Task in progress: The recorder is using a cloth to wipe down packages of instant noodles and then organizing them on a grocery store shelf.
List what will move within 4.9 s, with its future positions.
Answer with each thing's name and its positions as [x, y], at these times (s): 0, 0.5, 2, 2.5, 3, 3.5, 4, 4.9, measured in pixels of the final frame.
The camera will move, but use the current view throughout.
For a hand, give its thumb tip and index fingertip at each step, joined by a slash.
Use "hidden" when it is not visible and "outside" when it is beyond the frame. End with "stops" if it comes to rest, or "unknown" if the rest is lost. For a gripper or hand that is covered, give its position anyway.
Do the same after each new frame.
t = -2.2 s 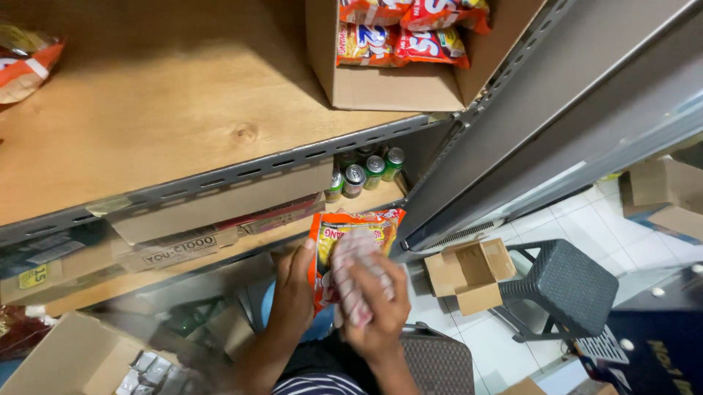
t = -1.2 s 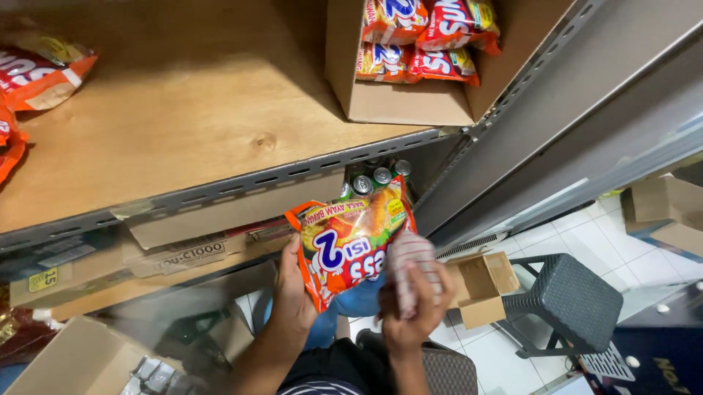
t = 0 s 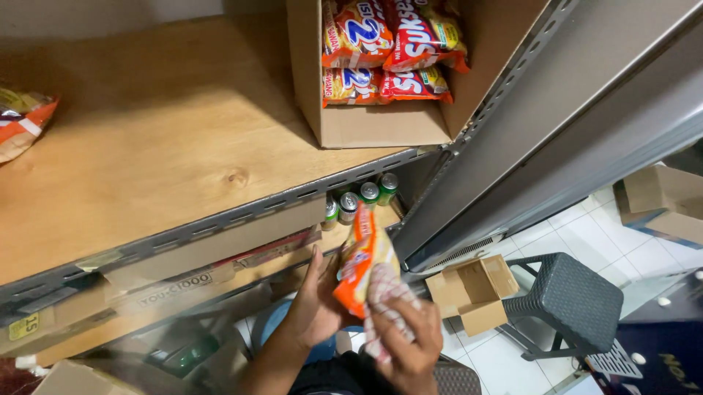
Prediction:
red-and-white checked cloth: [387, 307] [423, 258] [428, 268] [368, 294] [365, 329] [338, 321] [341, 327] outside
orange Sukses's noodle packet: [365, 259] [350, 281] outside stops
orange Sukses's noodle packet: hidden hidden outside outside outside [305, 301] [302, 286] [296, 267]
left hand: [316, 249]/[348, 242] [332, 270]/[362, 264] [460, 69]/[459, 13] outside outside [254, 334]/[300, 312] [233, 312]/[278, 288] [227, 316]/[283, 286]
right hand: [368, 335]/[373, 310] [403, 275]/[416, 257] [416, 285]/[425, 265] [361, 307]/[362, 284] [356, 345]/[360, 319] [315, 353]/[317, 329] [314, 352]/[322, 325] outside

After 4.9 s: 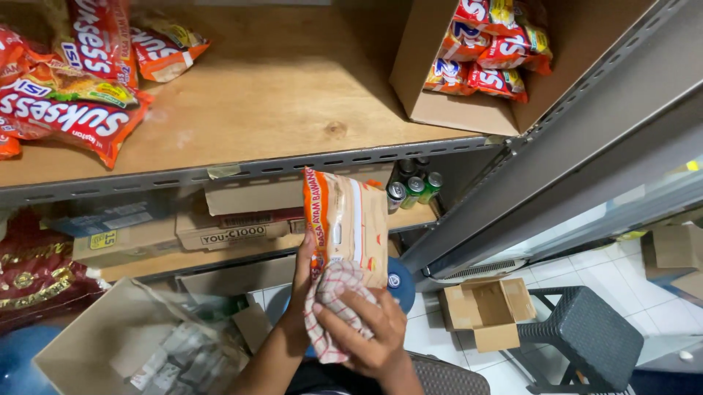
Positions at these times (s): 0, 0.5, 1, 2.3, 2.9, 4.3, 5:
red-and-white checked cloth: [338, 305] [345, 316] [393, 325] [414, 282] [410, 274] [346, 276] [416, 303]
orange Sukses's noodle packet: [347, 233] [347, 254] [359, 278] [378, 320] [367, 324] [315, 223] [338, 288]
left hand: [312, 237]/[353, 229] [312, 268]/[343, 242] [340, 333]/[366, 283] [369, 297]/[357, 287] [357, 307]/[338, 307] [257, 231]/[263, 215] [272, 296]/[327, 224]
right hand: [334, 321]/[339, 298] [344, 321]/[354, 302] [389, 338]/[390, 313] [413, 317]/[400, 284] [406, 298]/[391, 270] [338, 297]/[335, 282] [411, 297]/[399, 261]

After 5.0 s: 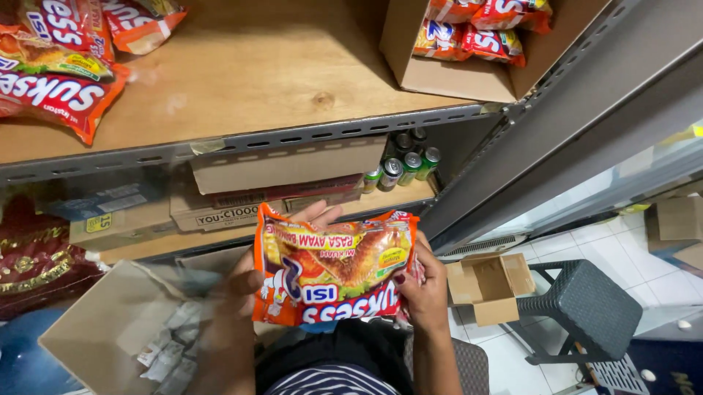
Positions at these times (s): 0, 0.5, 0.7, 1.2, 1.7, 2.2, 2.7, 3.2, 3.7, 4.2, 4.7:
red-and-white checked cloth: [413, 280] [369, 293] [411, 236] [398, 239] [403, 247] [347, 241] [398, 206] [468, 210] [519, 172] [502, 210] [495, 212]
orange Sukses's noodle packet: [335, 269] [373, 233] [353, 273] [334, 266] [319, 238] [383, 218] [412, 165] [440, 151] [498, 53] outside outside
left hand: [263, 274]/[319, 202] [343, 274]/[339, 207] [333, 271]/[344, 217] [282, 235]/[316, 201] [259, 204]/[295, 181] [344, 215]/[353, 192] [373, 168]/[380, 148] [434, 166]/[405, 126] [475, 69]/[449, 37] outside outside
right hand: [408, 274]/[395, 239] [379, 312]/[381, 275] [396, 248]/[400, 218] [395, 240]/[401, 217] [379, 269]/[401, 238] [356, 262]/[350, 228] [396, 228]/[400, 199] [464, 207]/[456, 185] [520, 179]/[518, 158] [503, 212]/[510, 196] [496, 212]/[503, 196]

